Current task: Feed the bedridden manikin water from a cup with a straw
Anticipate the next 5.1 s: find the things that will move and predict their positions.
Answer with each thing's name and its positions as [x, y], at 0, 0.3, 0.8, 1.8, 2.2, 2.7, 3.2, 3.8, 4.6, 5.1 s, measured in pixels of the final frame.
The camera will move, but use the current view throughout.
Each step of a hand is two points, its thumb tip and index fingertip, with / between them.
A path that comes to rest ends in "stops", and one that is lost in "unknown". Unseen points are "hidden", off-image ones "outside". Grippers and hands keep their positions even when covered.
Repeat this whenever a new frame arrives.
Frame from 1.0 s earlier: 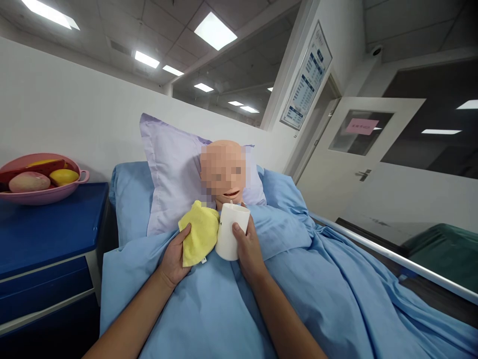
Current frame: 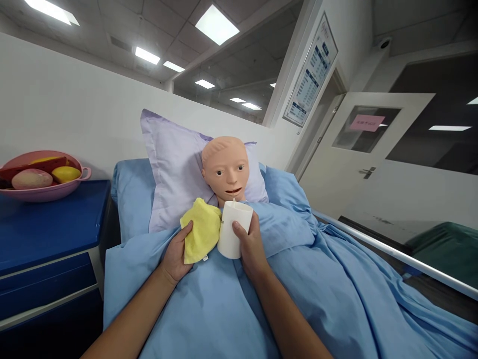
white cup with straw: [235, 229] [234, 229] [235, 230] [244, 227] stops
yellow cloth: [201, 230] [201, 229] [200, 229] [222, 181] [239, 188] [235, 198] [234, 191] [248, 190] [239, 191] [224, 199]
left hand: [195, 223]/[206, 219] [195, 223]/[205, 220] [195, 223]/[205, 219] [221, 197]/[218, 178] [243, 205]/[252, 194] [225, 199]/[239, 187] [237, 203]/[250, 194] [239, 191]/[253, 176] [235, 198]/[253, 189] [226, 211]/[242, 204]
right hand: [233, 220]/[241, 208] [234, 220]/[240, 208] [234, 220]/[240, 207] [251, 216]/[249, 210] [261, 214]/[254, 209] [258, 214]/[251, 209] [259, 214]/[255, 205] [259, 214]/[251, 209] stops

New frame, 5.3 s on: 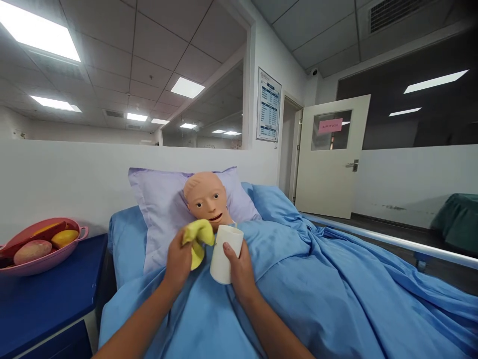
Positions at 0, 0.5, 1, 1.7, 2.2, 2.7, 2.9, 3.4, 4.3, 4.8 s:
yellow cloth: [198, 240] [187, 261] stops
left hand: [192, 236]/[195, 226] [188, 256]/[190, 250] [187, 259]/[188, 252] stops
right hand: [225, 242]/[228, 236] [212, 250]/[218, 240] [214, 247]/[219, 240] [213, 246]/[218, 243] [214, 246]/[219, 241] [218, 245]/[221, 242] stops

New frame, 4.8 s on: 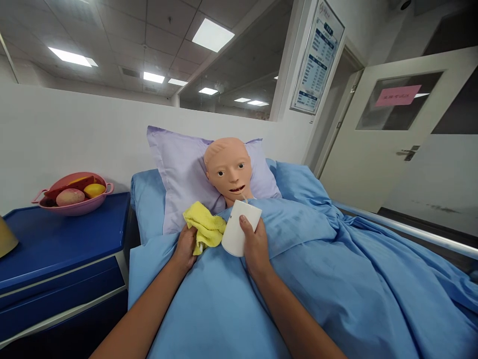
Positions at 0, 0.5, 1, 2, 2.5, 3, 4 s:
white cup with straw: [240, 228] [238, 229] [235, 228] [233, 228] [234, 228] [240, 228] [251, 227]
yellow cloth: [204, 225] [204, 227] [203, 226] [202, 227] [203, 227] [201, 203] [231, 190]
left hand: [205, 225]/[204, 219] [204, 225]/[204, 218] [204, 225]/[205, 219] [204, 223]/[205, 218] [203, 224]/[204, 220] [203, 199]/[201, 193] [236, 203]/[248, 202]
right hand: [241, 216]/[243, 212] [235, 217]/[239, 211] [233, 216]/[235, 209] [232, 215]/[235, 209] [232, 215]/[235, 208] [240, 218]/[244, 211] [254, 216]/[258, 212]

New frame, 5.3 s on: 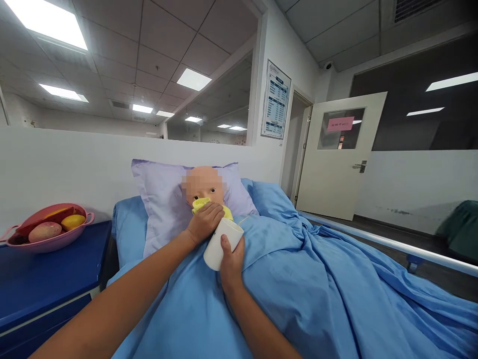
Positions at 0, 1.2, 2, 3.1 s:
white cup with straw: [222, 244] [141, 263] [59, 251] [62, 251]
yellow cloth: [210, 207] [50, 256] [30, 276] [36, 277]
left hand: [222, 215]/[225, 214] [37, 254]/[46, 246] [14, 270]/[16, 262] [20, 280]/[24, 261]
right hand: [224, 233]/[229, 229] [135, 256]/[154, 244] [44, 253]/[77, 234] [50, 252]/[80, 234]

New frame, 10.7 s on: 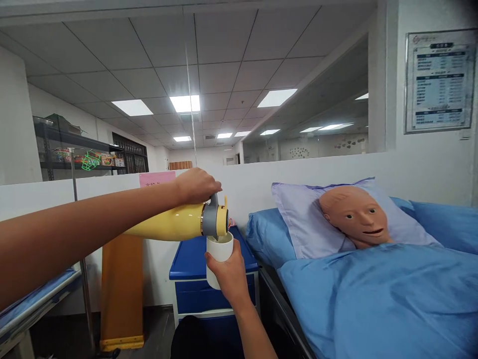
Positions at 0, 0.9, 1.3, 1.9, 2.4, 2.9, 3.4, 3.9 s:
white cup with straw: [219, 260] [230, 272] [235, 269] [238, 266] stops
yellow thermos jug with grey handle: [178, 221] [192, 225] [197, 227] [201, 222] stops
right hand: [208, 252]/[220, 241] [222, 262]/[233, 251] [226, 259]/[237, 249] [229, 257]/[240, 247] stops

